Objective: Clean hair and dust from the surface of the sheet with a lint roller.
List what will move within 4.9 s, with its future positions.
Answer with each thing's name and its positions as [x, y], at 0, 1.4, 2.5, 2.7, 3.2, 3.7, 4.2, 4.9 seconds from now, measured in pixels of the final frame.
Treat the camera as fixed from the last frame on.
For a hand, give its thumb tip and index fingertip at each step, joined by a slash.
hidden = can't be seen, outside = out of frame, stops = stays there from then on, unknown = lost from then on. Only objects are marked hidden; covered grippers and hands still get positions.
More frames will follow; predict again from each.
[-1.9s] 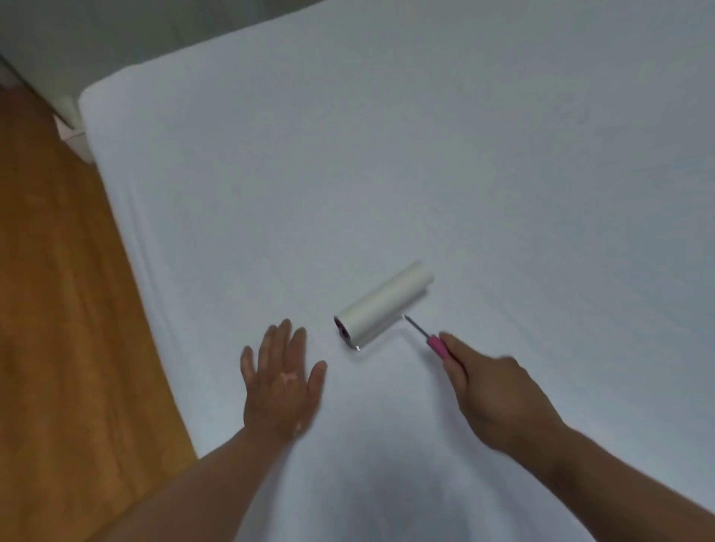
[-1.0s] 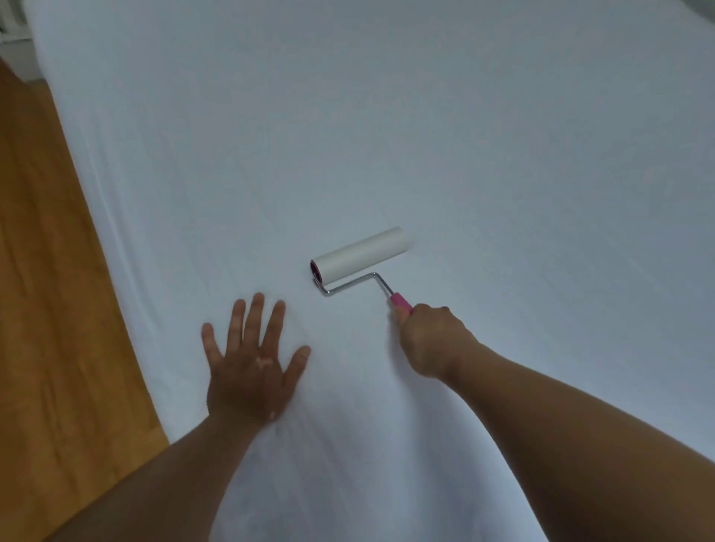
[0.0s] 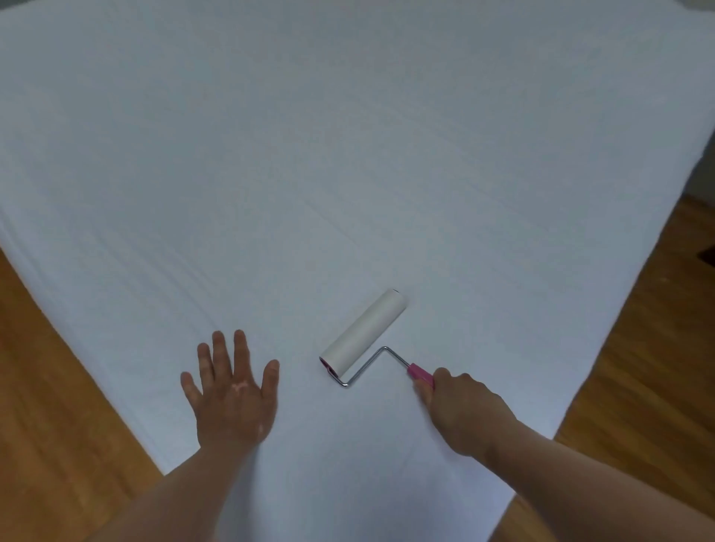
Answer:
lint roller with pink handle: [365, 332] [360, 352] [84, 182] [116, 212] [196, 301] [315, 431] outside [189, 386]
left hand: [269, 364]/[237, 337] [252, 400]/[254, 382] [80, 264]/[49, 242] [74, 263]/[37, 243] [129, 335]/[90, 317] [204, 434]/[166, 405] [227, 456]/[186, 422] [129, 405]/[145, 392]
right hand: [416, 373]/[439, 391] [426, 419]/[477, 466] [117, 206]/[147, 220] [145, 240]/[176, 254] [233, 344]/[255, 359] [370, 499]/[396, 525] outside [193, 469]/[287, 499]

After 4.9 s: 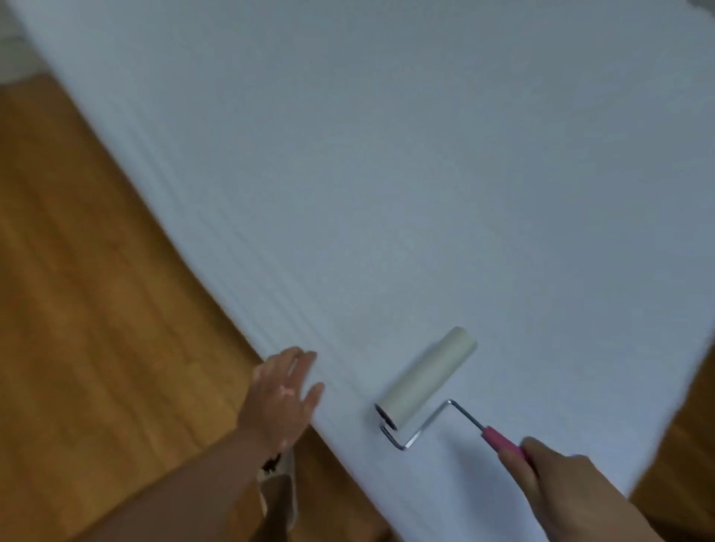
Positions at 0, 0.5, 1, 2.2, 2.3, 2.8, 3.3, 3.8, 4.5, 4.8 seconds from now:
lint roller with pink handle: [427, 378] [139, 131] [203, 201] [464, 517] outside outside outside [108, 275] outside outside
left hand: [320, 379]/[310, 366] [236, 290]/[221, 261] [241, 302]/[212, 275] [383, 503]/[346, 467] [400, 515]/[354, 479] outside/[405, 526] outside outside outside outside
right hand: [502, 455]/[530, 485] [191, 166]/[176, 145] [242, 239]/[250, 248] outside outside outside outside [106, 376]/[116, 466] outside outside

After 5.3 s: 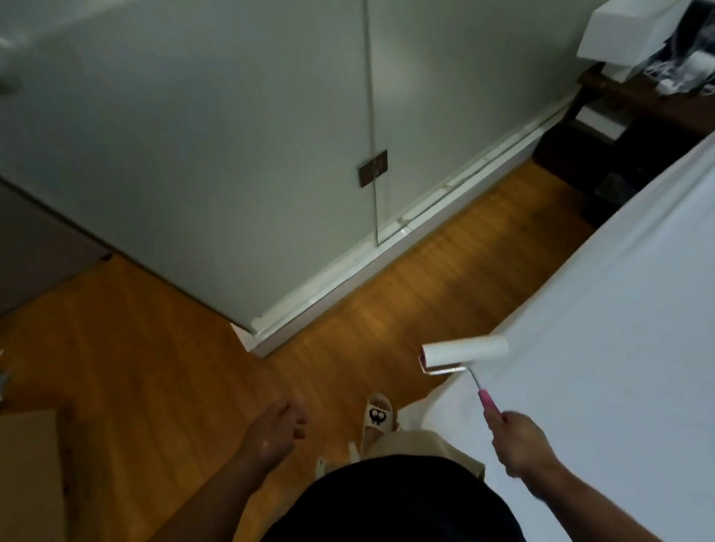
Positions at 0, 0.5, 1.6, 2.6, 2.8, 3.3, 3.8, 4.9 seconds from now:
lint roller with pink handle: [465, 351] [486, 207] outside outside outside outside outside outside
left hand: [300, 399]/[308, 414] [361, 202]/[357, 220] [622, 50]/[610, 63] outside outside outside outside outside
right hand: [487, 390]/[500, 439] [488, 243]/[479, 268] outside/[709, 108] outside outside outside outside outside

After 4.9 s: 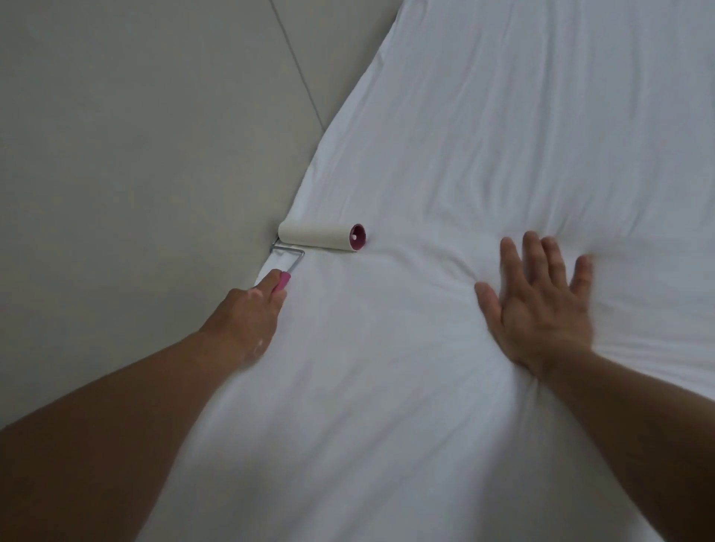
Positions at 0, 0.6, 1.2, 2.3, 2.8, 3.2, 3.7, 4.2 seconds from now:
lint roller with pink handle: [321, 235] [224, 431] outside [537, 140] [485, 214] [446, 270] [400, 335] outside
left hand: [259, 312]/[287, 270] outside/[181, 499] outside [497, 193]/[482, 186] unknown
right hand: [484, 283]/[513, 243] [487, 334]/[523, 296] [513, 482]/[545, 403] [678, 306]/[711, 254] [648, 319]/[676, 280] [660, 315]/[699, 264] [695, 425]/outside outside

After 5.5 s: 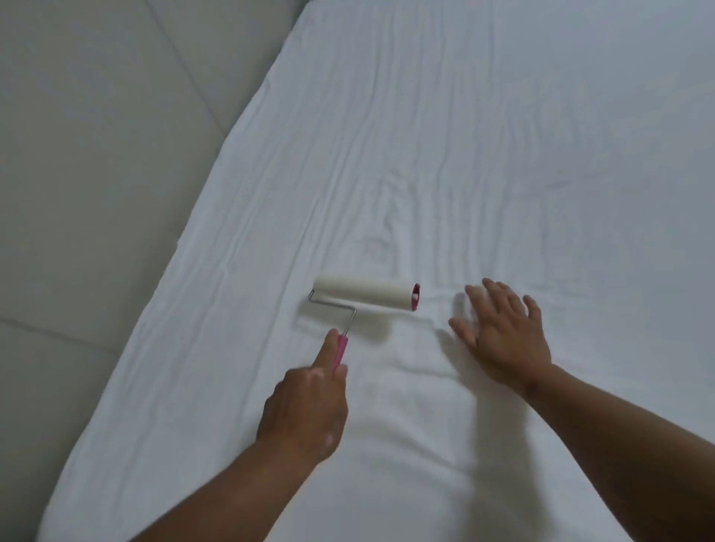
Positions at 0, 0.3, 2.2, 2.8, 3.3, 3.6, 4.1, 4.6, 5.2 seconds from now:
lint roller with pink handle: [365, 293] [404, 161] [322, 392] outside [357, 510] [456, 237] [458, 118] [450, 159] [434, 289]
left hand: [342, 354]/[338, 316] [387, 195]/[385, 190] [294, 476]/[296, 430] outside outside [445, 299]/[432, 266] [448, 151]/[442, 158] [438, 198]/[429, 184] [421, 351]/[414, 319]
right hand: [457, 319]/[472, 292] [479, 267]/[492, 241] [486, 403]/[509, 361] [498, 480]/[522, 428] [529, 405]/[532, 391] [546, 302]/[540, 273] [533, 315]/[538, 281] [529, 317]/[531, 286] [554, 333]/[553, 297]

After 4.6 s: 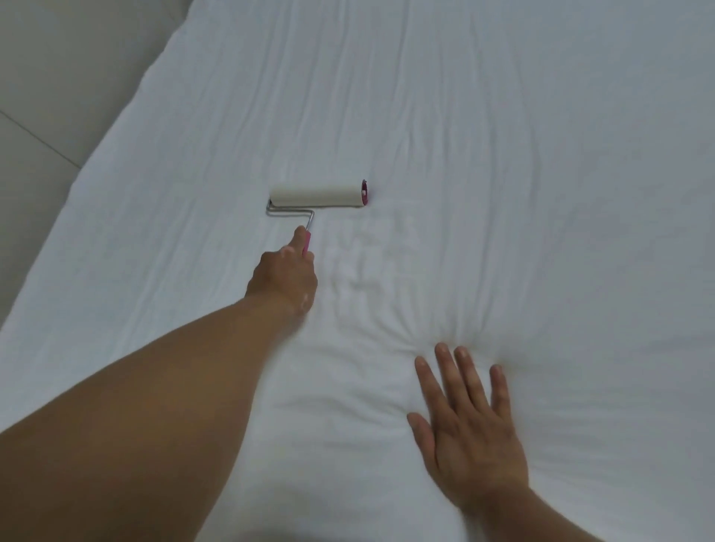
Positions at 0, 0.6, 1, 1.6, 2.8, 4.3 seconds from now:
lint roller with pink handle: [317, 196] [259, 410] outside outside [457, 353] [365, 390]
left hand: [302, 251]/[297, 229] [234, 507]/[236, 450] outside outside [316, 517]/[324, 493] [242, 388]/[224, 338]
right hand: [417, 415]/[427, 363] [425, 466]/[438, 397] outside/[446, 521] outside [418, 495]/[404, 501] [377, 470]/[379, 527]

